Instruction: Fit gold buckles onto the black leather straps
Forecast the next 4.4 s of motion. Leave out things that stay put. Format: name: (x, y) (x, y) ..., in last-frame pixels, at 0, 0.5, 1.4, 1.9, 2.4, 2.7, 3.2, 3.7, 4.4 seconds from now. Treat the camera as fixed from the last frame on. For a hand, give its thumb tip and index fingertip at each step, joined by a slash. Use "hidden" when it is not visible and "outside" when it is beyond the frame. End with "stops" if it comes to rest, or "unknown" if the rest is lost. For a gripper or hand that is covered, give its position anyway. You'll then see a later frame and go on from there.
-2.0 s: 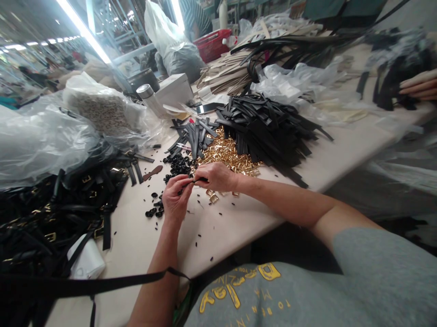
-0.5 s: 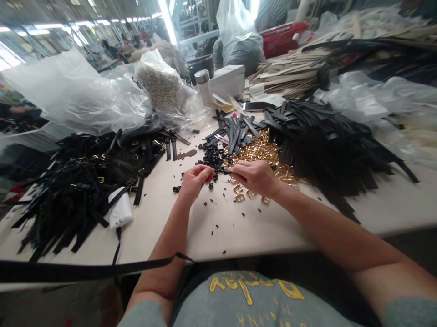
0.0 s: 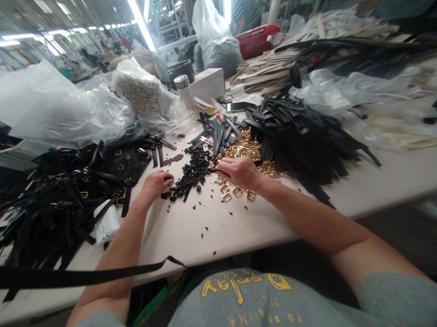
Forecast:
small black keeper loop: (171, 181) (190, 172) (207, 173) (206, 174) (208, 176) (210, 174) (213, 174) (213, 177) (214, 179)
left hand: (173, 181)/(175, 181) (191, 174)/(189, 169) (210, 172)/(206, 171) (209, 172)/(204, 171) (210, 176)/(207, 173) (208, 174)/(205, 172) (215, 178)/(211, 174) (215, 178)/(212, 178) (215, 179)/(211, 178)
right hand: (217, 172)/(222, 172) (216, 173)/(220, 173) (215, 172)/(218, 172) (214, 173)/(217, 174) (214, 176)/(221, 176) (215, 174)/(221, 175) (213, 175)/(210, 163) (212, 180)/(217, 178) (215, 180)/(219, 179)

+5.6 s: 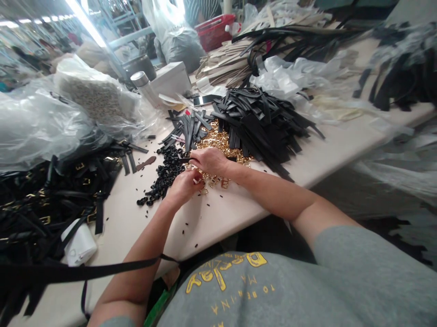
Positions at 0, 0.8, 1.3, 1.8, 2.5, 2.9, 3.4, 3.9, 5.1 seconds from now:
black leather strap: (193, 162) (188, 159) (190, 163) (189, 160) (187, 158) (191, 158) (188, 155) (188, 167) (186, 169)
gold buckle: (200, 181) (179, 169) (178, 171) (179, 169) (182, 170) (184, 167) (178, 167) stops
left hand: (201, 184)/(202, 182) (176, 166)/(173, 169) (180, 170)/(181, 170) (181, 173)/(187, 171) (186, 173)/(183, 171) (182, 169)/(179, 164) (179, 169)/(174, 167) (176, 166)/(174, 162) (174, 168)/(173, 165)
right hand: (190, 161)/(194, 160) (189, 160)/(192, 161) (184, 169)/(182, 166) (180, 170)/(186, 168) (185, 167)/(188, 168) (186, 167)/(188, 167) (189, 160)/(191, 165) (185, 172)/(187, 175) (189, 173)/(190, 177)

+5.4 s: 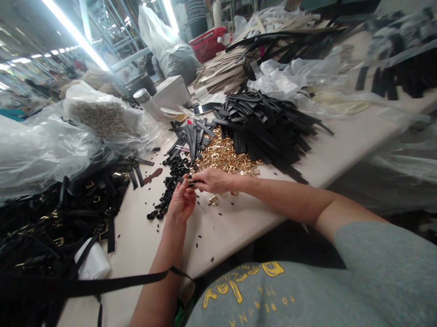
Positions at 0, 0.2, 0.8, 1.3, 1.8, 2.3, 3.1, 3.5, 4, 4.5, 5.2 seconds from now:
black leather strap: (195, 183) (194, 183) (192, 178) (193, 181) (186, 179) (185, 179) (193, 176) (195, 180) (192, 181) (188, 167) (180, 145)
gold buckle: (188, 182) (188, 182) (190, 180) (190, 182) (191, 178) (191, 177) (190, 175) (193, 182) (191, 190) (189, 180) (195, 170)
left hand: (187, 178)/(185, 177) (189, 178)/(185, 179) (193, 184)/(189, 180) (187, 182)/(184, 181) (189, 180)/(185, 178) (190, 179)/(186, 178) (185, 180)/(187, 176) (191, 184)/(189, 182) (193, 183)/(192, 183) (191, 180)/(188, 179) (199, 183)/(196, 184)
right hand: (194, 186)/(196, 189) (192, 187)/(197, 191) (193, 183)/(201, 187) (198, 185)/(201, 188) (198, 182)/(200, 187) (196, 182)/(195, 185) (193, 180)/(202, 184) (195, 184)/(202, 186) (193, 172)/(199, 172) (189, 182)/(184, 179) (190, 169)/(191, 174)

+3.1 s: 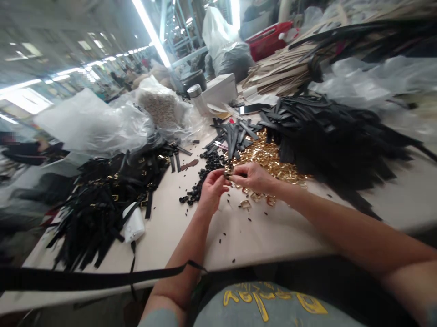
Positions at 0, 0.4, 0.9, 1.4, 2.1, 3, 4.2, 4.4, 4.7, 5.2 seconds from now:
black leather strap: (231, 174) (232, 179) (229, 179) (228, 164) (226, 142) (230, 149) (228, 149) (223, 154) (220, 159) (218, 161)
gold buckle: (228, 173) (229, 180) (226, 187) (226, 177) (235, 169) (239, 164) (236, 164) (234, 167) (233, 168) hidden
small black keeper loop: hidden hidden hidden hidden hidden hidden (212, 165) (221, 176) stops
left hand: (224, 176)/(225, 173) (228, 181)/(225, 179) (230, 181)/(227, 180) (229, 177)/(224, 176) (235, 182)/(231, 183) (201, 198)/(192, 184) (213, 167)/(209, 165) (222, 175)/(214, 175) (222, 173)/(219, 174) (223, 172)/(220, 174)
right hand: (230, 178)/(238, 184) (231, 182)/(237, 187) (233, 170)/(238, 172) (227, 179)/(221, 174) (231, 167)/(229, 171) (236, 160)/(236, 166) (235, 165)/(236, 171) (232, 170)/(235, 177) (230, 174)/(233, 181) (230, 175)/(232, 180)

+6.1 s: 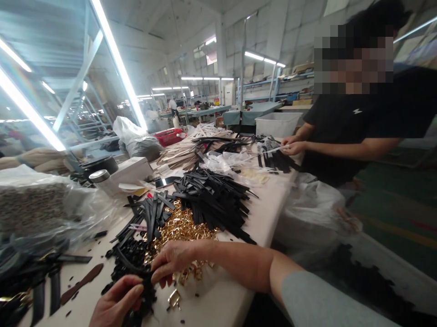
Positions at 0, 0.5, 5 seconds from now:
black leather strap: (131, 263) (133, 255) (109, 282)
small black keeper loop: (145, 281) (143, 263) (142, 269)
left hand: (142, 286)/(140, 286) (140, 272)/(137, 265) (148, 276)/(142, 264)
right hand: (153, 287)/(158, 286) (149, 270)/(155, 273) (147, 272)/(152, 279)

